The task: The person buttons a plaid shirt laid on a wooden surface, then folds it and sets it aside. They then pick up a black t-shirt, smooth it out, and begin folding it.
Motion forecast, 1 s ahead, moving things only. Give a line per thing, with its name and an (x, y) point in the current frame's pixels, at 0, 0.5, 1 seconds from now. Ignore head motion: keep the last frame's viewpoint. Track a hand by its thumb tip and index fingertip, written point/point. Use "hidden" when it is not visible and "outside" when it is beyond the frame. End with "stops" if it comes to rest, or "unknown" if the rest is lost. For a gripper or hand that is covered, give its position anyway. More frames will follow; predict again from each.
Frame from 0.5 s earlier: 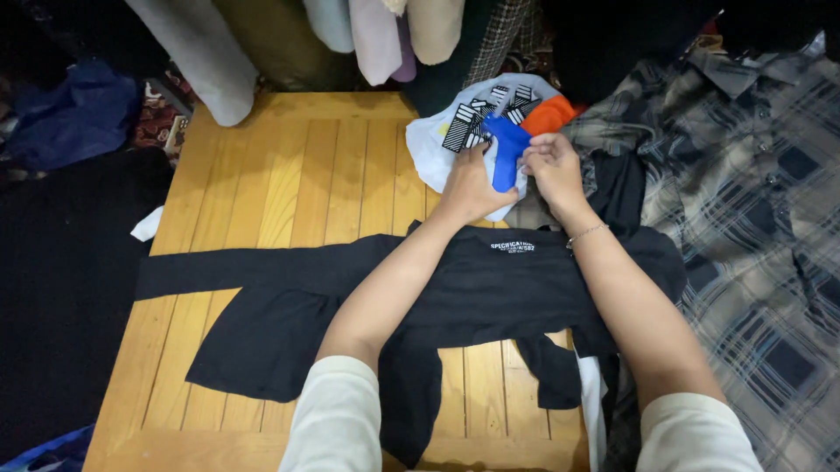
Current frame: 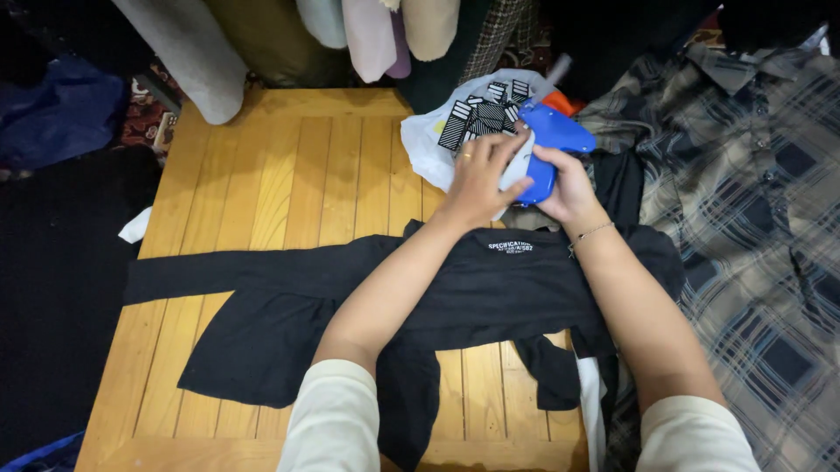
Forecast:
blue tagging gun: (547, 147) (563, 148) (534, 166)
left hand: (535, 182)/(524, 134) (483, 155)/(487, 137) (469, 141)/(456, 154)
right hand: (533, 140)/(523, 138) (549, 144)/(527, 135) (526, 160)/(506, 154)

